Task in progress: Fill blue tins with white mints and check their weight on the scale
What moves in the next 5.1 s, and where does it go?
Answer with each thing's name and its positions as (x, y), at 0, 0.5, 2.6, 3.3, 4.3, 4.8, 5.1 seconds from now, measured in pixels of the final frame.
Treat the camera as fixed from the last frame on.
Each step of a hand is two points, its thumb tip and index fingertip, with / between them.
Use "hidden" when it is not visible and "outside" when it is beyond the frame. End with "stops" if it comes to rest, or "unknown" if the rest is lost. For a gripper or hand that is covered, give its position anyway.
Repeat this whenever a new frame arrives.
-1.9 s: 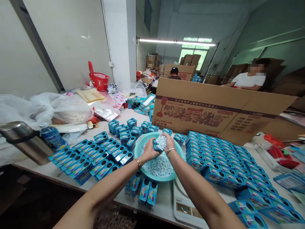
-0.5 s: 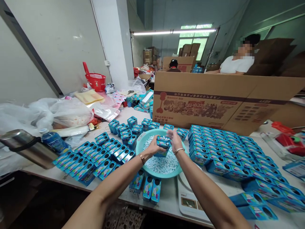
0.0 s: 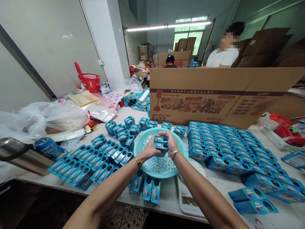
pair of blue tins: (161, 144) (148, 165) hidden hidden hidden hidden (85, 138)
blue tin: hidden hidden hidden hidden outside (210, 201) (189, 200)
blue tin: hidden hidden hidden hidden outside (258, 225) (196, 177)
left hand: (163, 154)/(160, 137) (150, 175)/(148, 148) outside outside outside (225, 220)/(210, 194) (183, 215)/(176, 175)
right hand: (168, 128)/(161, 132) (160, 168)/(156, 155) outside outside outside outside/(248, 216) (200, 197)/(199, 177)

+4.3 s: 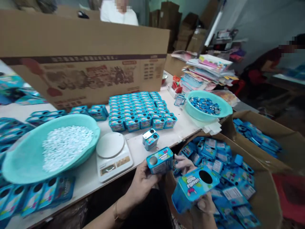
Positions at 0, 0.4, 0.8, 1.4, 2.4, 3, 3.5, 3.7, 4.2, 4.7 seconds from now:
blue tin: (160, 161) (89, 166) (48, 186) outside (58, 149) (53, 136) (55, 137) (48, 135) (25, 140) (31, 142)
blue tin: (194, 188) (124, 158) (80, 152) outside (58, 142) (55, 128) (54, 129) (47, 128) (23, 132) (25, 134)
left hand: (164, 173)/(163, 161) (91, 175)/(96, 159) (10, 216)/(52, 165) outside (51, 159)/(61, 142) (58, 143)/(49, 129) (58, 142)/(48, 129) (56, 143)/(48, 129) (34, 142)/(25, 132) (41, 142)/(28, 135)
right hand: (187, 201)/(174, 164) (118, 171)/(124, 155) (78, 169)/(87, 149) outside unknown

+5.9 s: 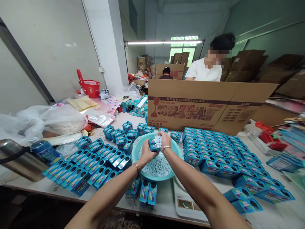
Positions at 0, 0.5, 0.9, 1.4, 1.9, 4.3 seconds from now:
blue tin: (154, 147) (156, 147) (156, 149) (157, 150) (145, 153) (154, 150)
blue tin: (155, 142) (157, 141) (156, 143) (157, 145) (147, 145) (155, 143)
left hand: (158, 152)/(151, 139) (159, 153)/(154, 142) (159, 155)/(155, 142) (159, 157)/(155, 144) (150, 158)/(147, 141) (158, 159)/(156, 143)
right hand: (160, 129)/(159, 133) (165, 129)/(159, 134) (166, 128)/(159, 132) (164, 135)/(158, 138) (153, 173)/(151, 159) unknown

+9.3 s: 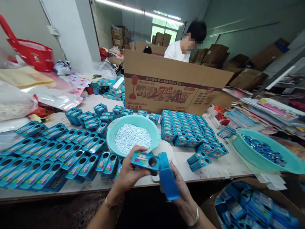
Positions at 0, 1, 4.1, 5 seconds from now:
blue tin: (145, 162) (120, 162) (131, 131) (134, 127)
blue tin: (168, 176) (137, 149) (134, 129) (136, 122)
left hand: (151, 170)/(147, 151) (125, 164)/(120, 151) (131, 135)/(129, 124) (136, 132)/(132, 121)
right hand: (170, 164)/(160, 164) (137, 154)/(139, 144) unknown

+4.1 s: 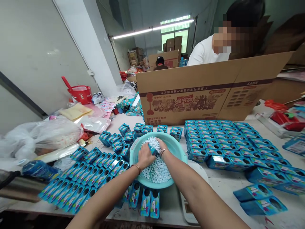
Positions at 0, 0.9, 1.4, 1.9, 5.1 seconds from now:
blue tin: (153, 151) (155, 148) (155, 148) (156, 149) (145, 159)
blue tin: (155, 149) (156, 142) (156, 143) (156, 144) (147, 149)

